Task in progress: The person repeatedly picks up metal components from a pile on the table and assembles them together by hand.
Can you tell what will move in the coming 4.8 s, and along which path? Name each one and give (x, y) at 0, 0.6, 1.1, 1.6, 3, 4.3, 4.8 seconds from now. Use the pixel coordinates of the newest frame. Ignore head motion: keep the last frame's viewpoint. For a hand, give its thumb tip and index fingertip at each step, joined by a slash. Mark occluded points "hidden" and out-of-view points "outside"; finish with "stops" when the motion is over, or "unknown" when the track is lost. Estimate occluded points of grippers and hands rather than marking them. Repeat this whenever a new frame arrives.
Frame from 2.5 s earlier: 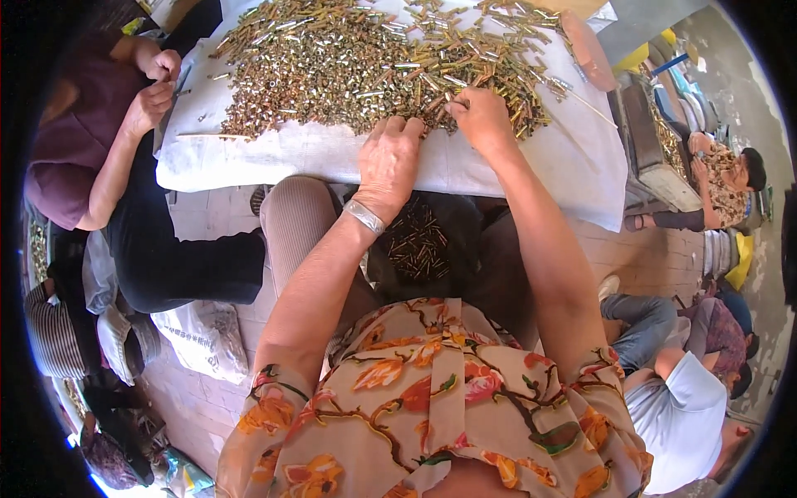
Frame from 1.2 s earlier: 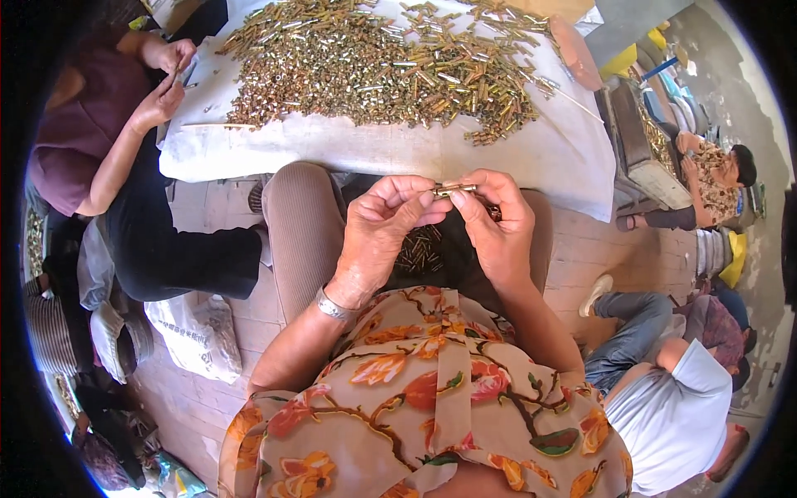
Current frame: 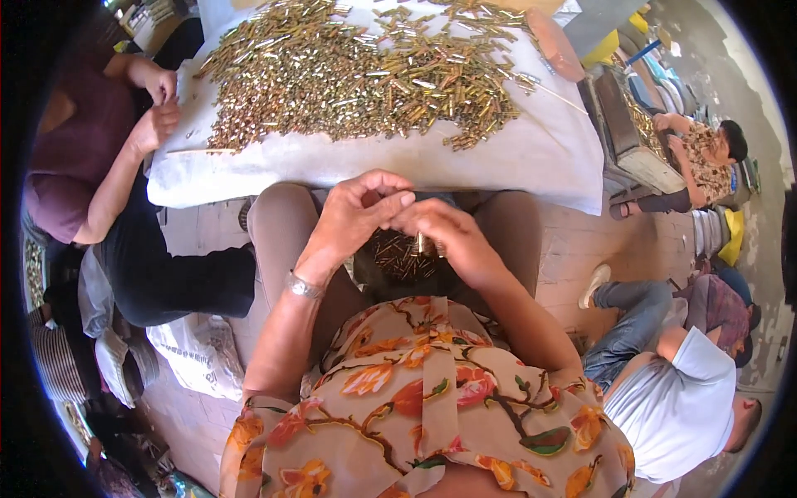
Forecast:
brass-colored metal sleeve: hidden (467, 109) (440, 167) (423, 208) (410, 220) hidden hidden
brass-colored metal sleeve: hidden hidden hidden hidden hidden (463, 144) (439, 201)
small metal cone nut: hidden hidden (413, 178) (410, 210) hidden hidden hidden
small metal cone nut: hidden hidden hidden hidden hidden (425, 173) (418, 202)
left hand: (411, 200)/(413, 191) (433, 146)/(433, 135) (404, 181)/(411, 169) (401, 220)/(402, 202) (390, 217)/(401, 214) (414, 173)/(420, 167) (406, 210)/(411, 197)
right hand: (422, 220)/(411, 214) (461, 111)/(470, 108) (448, 164)/(448, 154) (437, 213)/(434, 196) (431, 212)/(419, 208) (464, 155)/(466, 141) (444, 207)/(448, 189)

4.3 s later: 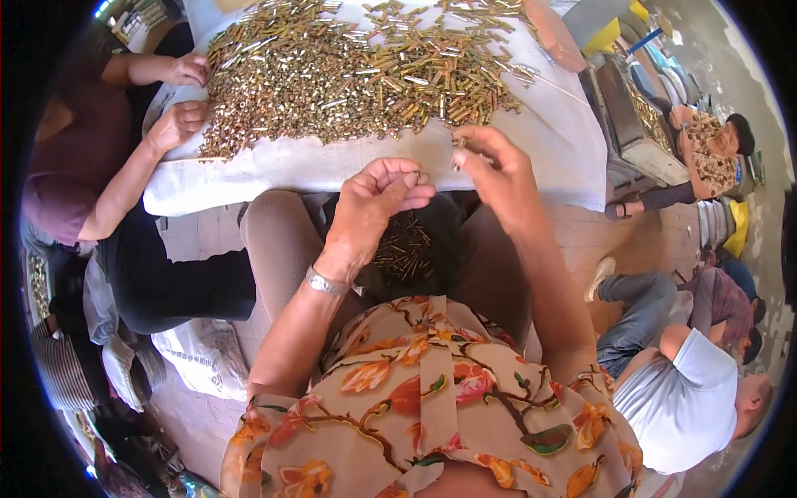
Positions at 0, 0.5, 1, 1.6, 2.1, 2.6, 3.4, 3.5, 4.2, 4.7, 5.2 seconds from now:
brass-colored metal sleeve: (460, 143) (433, 206) (434, 216) (423, 244) hidden hidden hidden hidden hidden hidden hidden
brass-colored metal sleeve: hidden hidden hidden hidden hidden (485, 120) (437, 195) (434, 196) (413, 215) (408, 230) hidden
small metal cone nut: (420, 174) (411, 207) (413, 217) (412, 254) hidden hidden hidden hidden hidden hidden hidden
small metal cone nut: hidden hidden hidden hidden hidden hidden (410, 202) (410, 203) (398, 217) hidden hidden
left hand: (409, 175)/(415, 168) (399, 217)/(405, 202) (402, 225)/(408, 209) (403, 252)/(415, 234) (444, 192)/(447, 179) (453, 156)/(456, 148) (397, 207)/(401, 192) (396, 211)/(399, 194) (388, 222)/(388, 204) (388, 232)/(402, 222) (386, 141)/(373, 133)
right hand: (461, 154)/(463, 140) (438, 213)/(443, 194) (439, 225)/(446, 206) (435, 241)/(430, 227) (490, 160)/(481, 165) (473, 122)/(483, 126) (442, 199)/(439, 182) (439, 202)/(439, 187) (433, 218)/(430, 201) (428, 226)/(412, 219) (422, 119)/(422, 112)

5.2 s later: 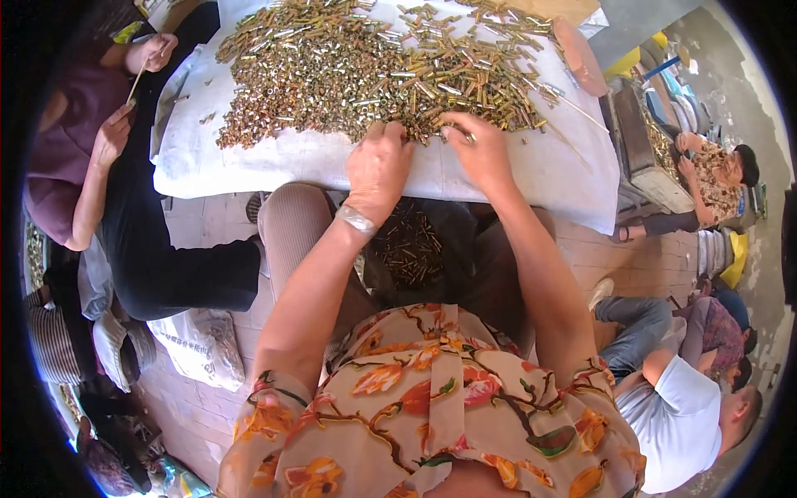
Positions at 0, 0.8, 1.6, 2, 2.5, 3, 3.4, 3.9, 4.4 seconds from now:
brass-colored metal sleeve: (443, 127) (446, 138) (433, 214) (431, 221) (433, 236) (434, 249) (430, 229) hidden hidden
brass-colored metal sleeve: hidden hidden hidden hidden hidden hidden hidden (432, 121) (465, 163)
left hand: (412, 146)/(400, 137) (407, 161)/(404, 154) (417, 219)/(414, 202) (416, 228)/(411, 206) (418, 248)/(424, 226) (417, 245)/(424, 242) (416, 223)/(432, 208) (418, 150)/(424, 144) (423, 165)/(422, 158)
right hand: (449, 129)/(450, 122) (449, 144)/(449, 134) (453, 222)/(448, 208) (451, 230)/(449, 216) (452, 235)/(441, 228) (450, 238)/(437, 239) (448, 218)/(432, 225) (441, 126)/(439, 115) (471, 165)/(459, 159)

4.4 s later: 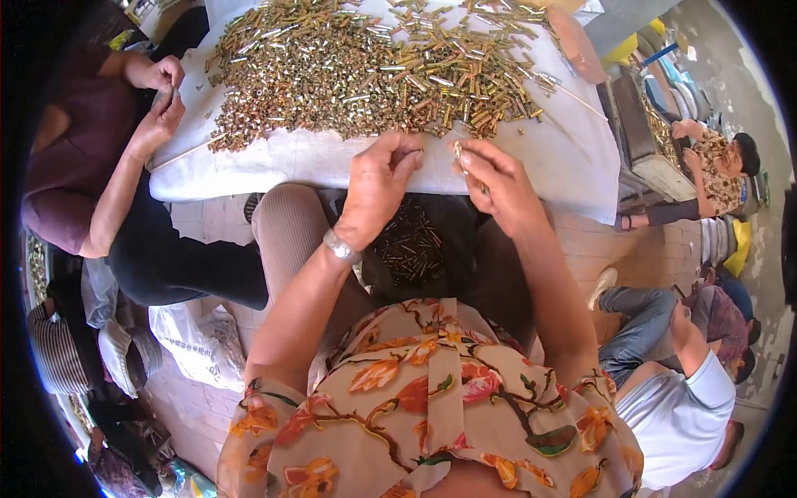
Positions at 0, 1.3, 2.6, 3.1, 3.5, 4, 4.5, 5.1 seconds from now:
brass-colored metal sleeve: (460, 156) (428, 238) hidden hidden hidden hidden hidden hidden
brass-colored metal sleeve: hidden hidden (459, 117) (473, 136) (488, 162) (478, 193) (463, 215) (445, 261)
small metal cone nut: hidden hidden hidden hidden hidden (443, 186) (446, 215) (436, 265)
left hand: (417, 159)/(416, 152) (413, 240)/(416, 230) (424, 147)/(426, 140) (410, 153)/(420, 143) (419, 150)/(423, 140) (435, 188)/(443, 178) (436, 222)/(441, 209) (432, 265)/(439, 245)
right hand: (466, 158)/(454, 152) (443, 239)/(441, 228) (457, 120)/(464, 112) (476, 133)/(476, 121) (490, 165)/(489, 149) (484, 198)/(486, 183) (472, 223)/(476, 206) (462, 254)/(451, 246)

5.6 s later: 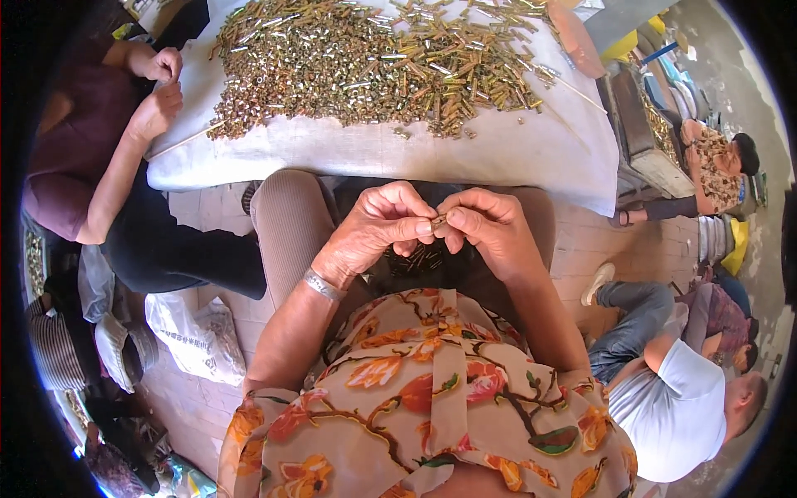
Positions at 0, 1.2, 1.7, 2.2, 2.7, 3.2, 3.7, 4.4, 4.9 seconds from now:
brass-colored metal sleeve: hidden (435, 188) (434, 205) (426, 210) (424, 212) (433, 250) (430, 213) (428, 206) (428, 205)
small metal cone nut: hidden (416, 185) (417, 204) (414, 209) (412, 210) (425, 259) hidden hidden hidden
left hand: (422, 219)/(426, 213) (403, 191)/(406, 172) (408, 215)/(404, 192) (412, 220)/(407, 196) (409, 221)/(408, 199) (413, 256)/(420, 244) (406, 214)/(418, 208) (403, 202)/(419, 195) (407, 202)/(418, 198)
right hand: (454, 214)/(442, 211) (453, 201)/(448, 188) (455, 216)/(450, 199) (453, 221)/(447, 203) (450, 222)/(442, 207) (452, 249)/(434, 244) (452, 215)/(436, 208) (446, 208)/(434, 203) (442, 214)/(434, 201)

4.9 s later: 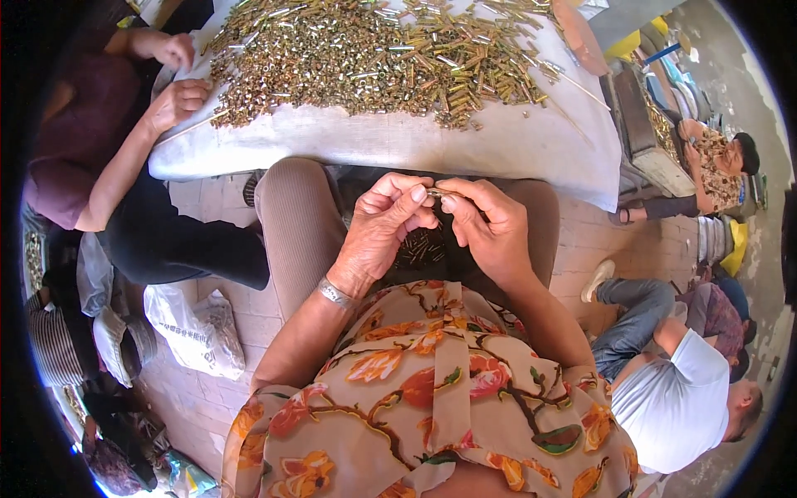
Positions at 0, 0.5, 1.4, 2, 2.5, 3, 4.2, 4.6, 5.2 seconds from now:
brass-colored metal sleeve: hidden hidden hidden hidden (453, 97) (479, 147) (446, 188) (448, 212) (479, 206)
left hand: (415, 189)/(425, 186) (412, 190)/(429, 187) (418, 189)/(435, 178) (430, 161)/(430, 152) (420, 120)/(421, 115) (446, 131)/(450, 122) (428, 194)/(433, 180) (433, 215)/(439, 200) (438, 181)/(446, 174)
right hand: (450, 202)/(442, 188) (455, 198)/(442, 191) (457, 185)/(442, 185) (476, 142)/(468, 152) (453, 103)/(460, 99) (485, 154)/(478, 148) (461, 203)/(458, 186) (467, 216)/(455, 203) (483, 177)/(461, 182)

